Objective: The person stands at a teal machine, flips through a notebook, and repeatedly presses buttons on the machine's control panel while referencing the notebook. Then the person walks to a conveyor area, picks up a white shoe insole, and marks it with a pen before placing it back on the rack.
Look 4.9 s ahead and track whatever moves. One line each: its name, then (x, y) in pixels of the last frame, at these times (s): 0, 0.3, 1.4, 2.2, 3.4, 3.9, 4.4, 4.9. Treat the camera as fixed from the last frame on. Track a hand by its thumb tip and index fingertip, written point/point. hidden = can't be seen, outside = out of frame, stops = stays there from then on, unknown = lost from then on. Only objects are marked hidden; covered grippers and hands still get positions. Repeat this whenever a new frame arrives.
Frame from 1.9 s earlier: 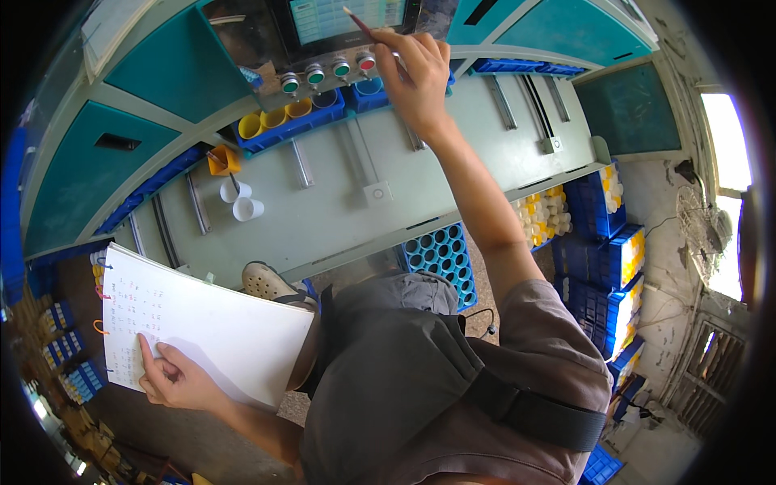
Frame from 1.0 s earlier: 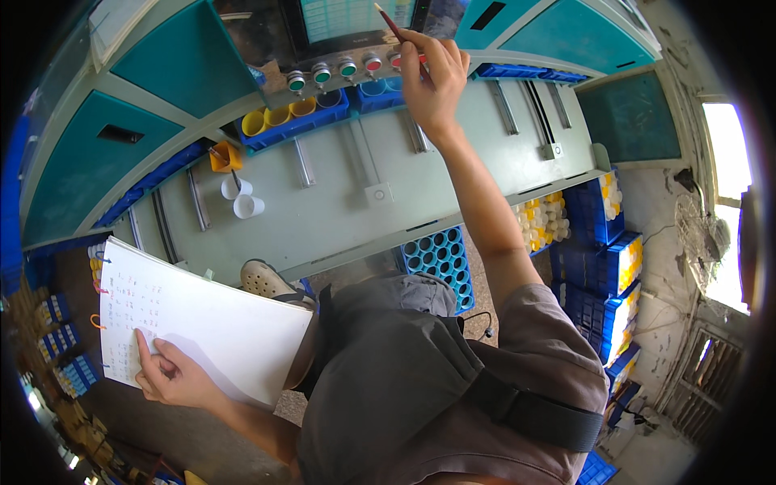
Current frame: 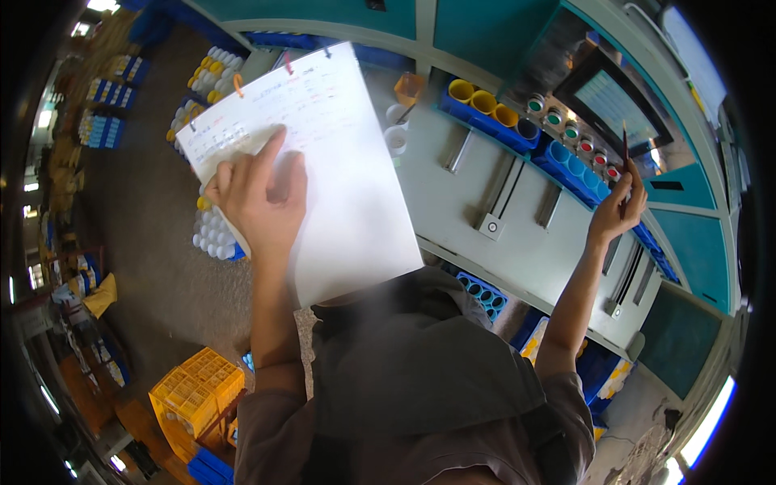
white ring-bound notebook: (309, 167) (318, 178) (308, 186) (311, 171) (309, 184) stops
dark red pen: (626, 154) (626, 151) (611, 138) (631, 160) (630, 163) (625, 163) (614, 135) (639, 160)
left hand: (294, 160)/(282, 133) (284, 153)/(274, 129) (267, 153)/(258, 128) (290, 159)/(279, 129) (273, 152)/(264, 125) stops
right hand: (625, 171)/(628, 159) (619, 167)/(626, 155) (608, 154)/(612, 145) (629, 174)/(632, 164) (627, 175)/(630, 169) (625, 173)/(629, 165) (612, 150)/(617, 142) (636, 169)/(640, 162)

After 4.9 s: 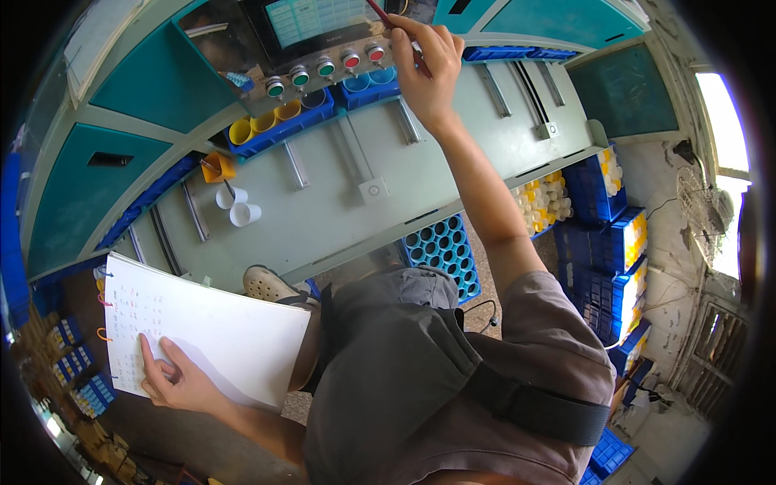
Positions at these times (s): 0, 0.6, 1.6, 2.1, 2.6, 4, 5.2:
white ring-bound notebook: (200, 336) (200, 336) (200, 337) (200, 336) (200, 335) (200, 335) (183, 325)
dark red pen: (387, 21) (370, 43) (367, 33) (363, 39) (321, 38) (355, 49) (370, 36)
left hand: (163, 342)/(141, 337) (163, 343)/(142, 338) (162, 343)/(142, 337) (161, 342)/(142, 337) (164, 345)/(143, 338) (162, 344)/(143, 339) (184, 323)/(149, 320)
right hand: (394, 31)/(390, 20) (379, 50)/(375, 42) (380, 44)/(373, 35) (377, 47)/(370, 40) (336, 51)/(329, 41) (364, 53)/(356, 46) (383, 47)/(376, 34)

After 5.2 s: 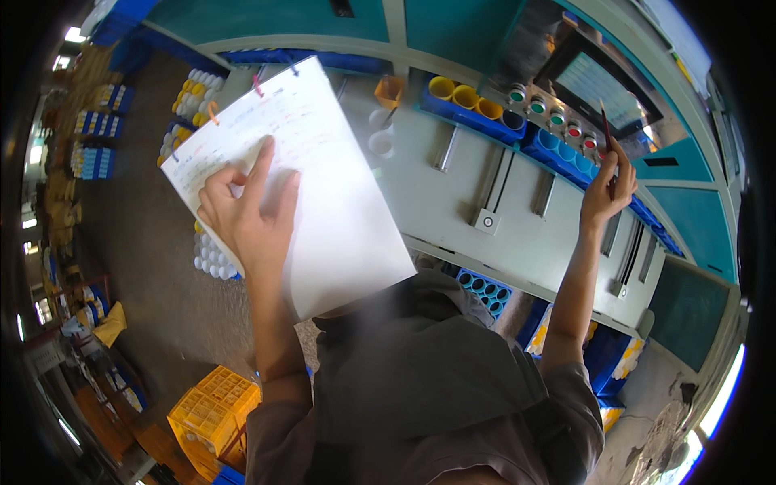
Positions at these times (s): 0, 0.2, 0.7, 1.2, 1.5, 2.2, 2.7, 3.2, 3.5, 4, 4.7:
white ring-bound notebook: (295, 182) (300, 190) (299, 200) (300, 200) (297, 201) (292, 191) (301, 201) stops
dark red pen: (607, 136) (612, 121) (607, 119) (605, 116) (598, 135) (613, 136) (624, 144) (622, 142) (620, 145) (615, 150) (620, 130)
left hand: (294, 181)/(269, 147) (281, 175)/(258, 144) (272, 174)/(252, 144) (271, 174)/(249, 145) (269, 173)/(247, 145) (280, 180)/(258, 146) (272, 173)/(252, 143) (268, 172)/(249, 143) unknown
right hand: (609, 150)/(611, 138) (609, 144)/(613, 131) (606, 134)/(609, 126) (602, 136)/(607, 125) (599, 144)/(602, 138) (611, 152)/(613, 141) (621, 159)/(625, 150) (620, 154)/(623, 146) (619, 156)/(622, 147) (611, 160)/(615, 155) (616, 142)/(621, 135)

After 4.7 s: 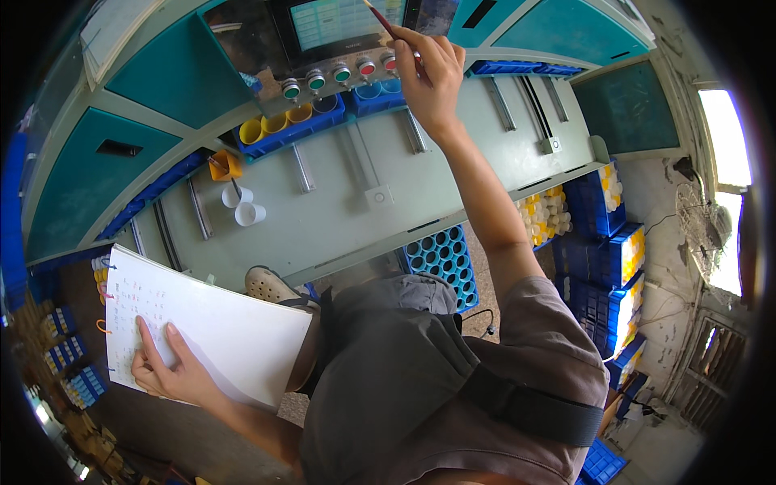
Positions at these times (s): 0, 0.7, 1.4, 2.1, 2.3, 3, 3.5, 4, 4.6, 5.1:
white ring-bound notebook: (200, 331) (200, 331) (200, 331) (201, 331) (201, 330) (200, 329) (185, 323) (194, 326) (201, 329) (200, 331)
dark red pen: (390, 30) (390, 32) (347, 50) (371, 52) (368, 41) (395, 47) (395, 46) (402, 39) (379, 27) (380, 57)
left hand: (168, 327)/(140, 321) (167, 327)/(140, 320) (168, 327)/(139, 321) (167, 328)/(140, 322) (168, 327)/(140, 321) (168, 325)/(140, 320) (180, 318)/(149, 309) (172, 321)/(146, 310) (166, 324)/(143, 311) (167, 324)/(142, 312)
right hand: (397, 44)/(394, 34) (398, 47)/(394, 38) (357, 60)/(353, 51) (378, 57)/(375, 50) (378, 56)/(375, 48) (406, 56)/(400, 49) (406, 55)/(400, 43) (409, 54)/(404, 42) (392, 45)/(387, 34) (388, 65)/(384, 58)

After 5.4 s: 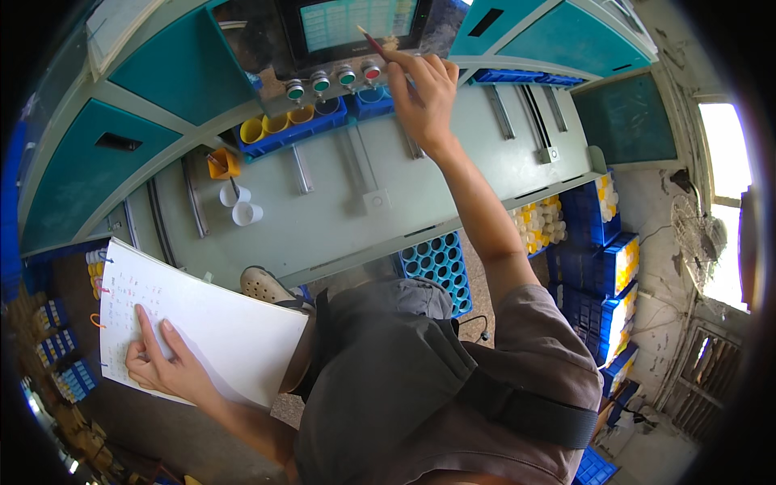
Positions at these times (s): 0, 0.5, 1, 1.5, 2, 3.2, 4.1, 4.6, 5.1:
dark red pen: (384, 53) (422, 33) (425, 44) (394, 57) (406, 58) (405, 61) (376, 34) (388, 64) (400, 56)
right hand: (395, 65)/(389, 56) (429, 47)/(428, 37) (432, 56)/(427, 47) (404, 69)/(401, 64) (414, 67)/(409, 59) (412, 68)/(408, 64) (386, 51)/(380, 41) (394, 70)/(391, 64) (409, 70)/(408, 62)

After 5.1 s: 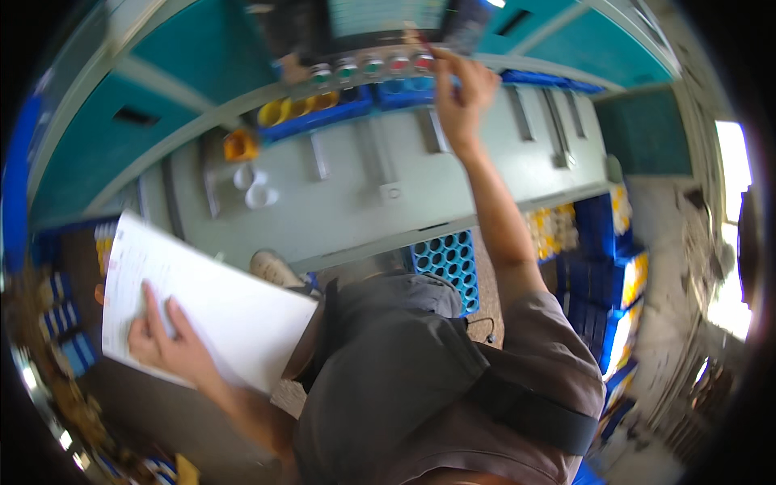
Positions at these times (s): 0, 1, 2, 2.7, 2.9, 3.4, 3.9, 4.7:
dark red pen: (429, 48) (417, 30) (439, 48) (438, 30) (432, 26) (441, 43) (450, 51) (435, 35)
right hand: (437, 63)/(436, 55) (427, 42)/(423, 29) (444, 60)/(439, 49) (443, 44)/(442, 35) (439, 40)/(440, 30) (451, 53)/(445, 43) (454, 62)/(451, 54) (440, 50)/(438, 40)

